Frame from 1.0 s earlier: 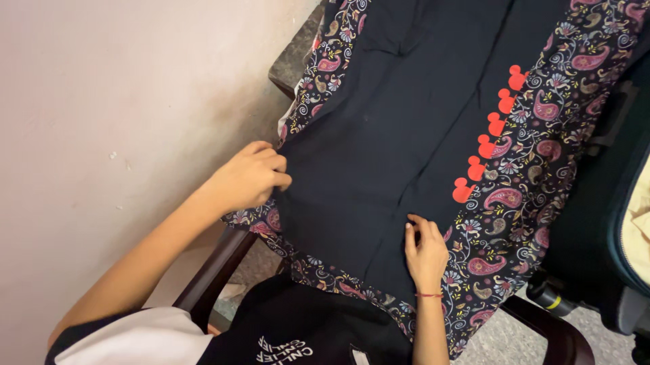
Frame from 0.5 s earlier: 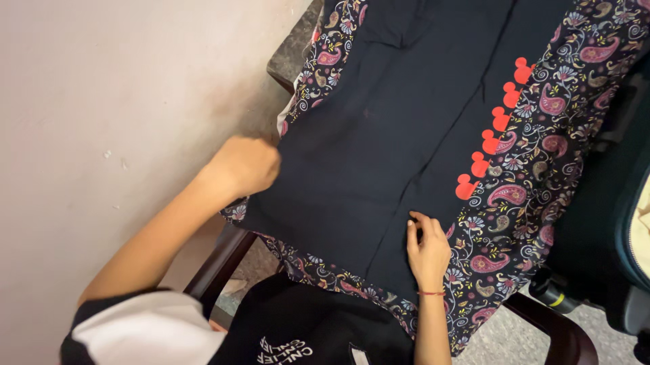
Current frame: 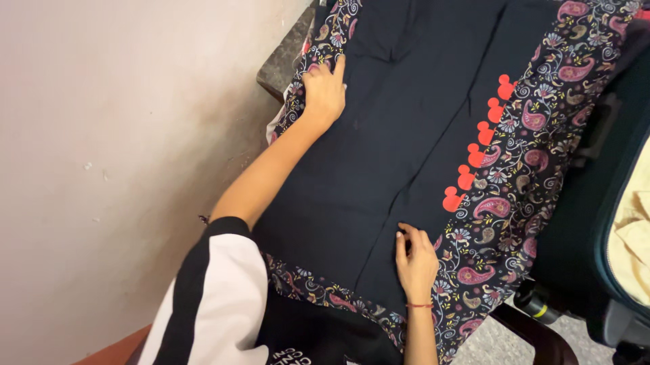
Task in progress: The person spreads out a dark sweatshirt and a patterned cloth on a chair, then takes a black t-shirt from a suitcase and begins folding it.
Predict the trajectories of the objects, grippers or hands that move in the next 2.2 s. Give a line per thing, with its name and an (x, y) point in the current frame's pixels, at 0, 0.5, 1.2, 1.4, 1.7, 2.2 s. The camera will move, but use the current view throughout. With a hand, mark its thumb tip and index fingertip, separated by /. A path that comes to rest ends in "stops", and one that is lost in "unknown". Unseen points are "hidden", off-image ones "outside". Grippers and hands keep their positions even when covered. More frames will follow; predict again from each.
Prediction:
left hand: (340, 87)/(341, 56) (316, 89)/(314, 65) (381, 88)/(385, 68) (388, 66)/(395, 47) (382, 29)/(385, 2) (317, 10)/outside
right hand: (401, 232)/(401, 225) (400, 233)/(401, 226) (431, 147)/(435, 144) stops

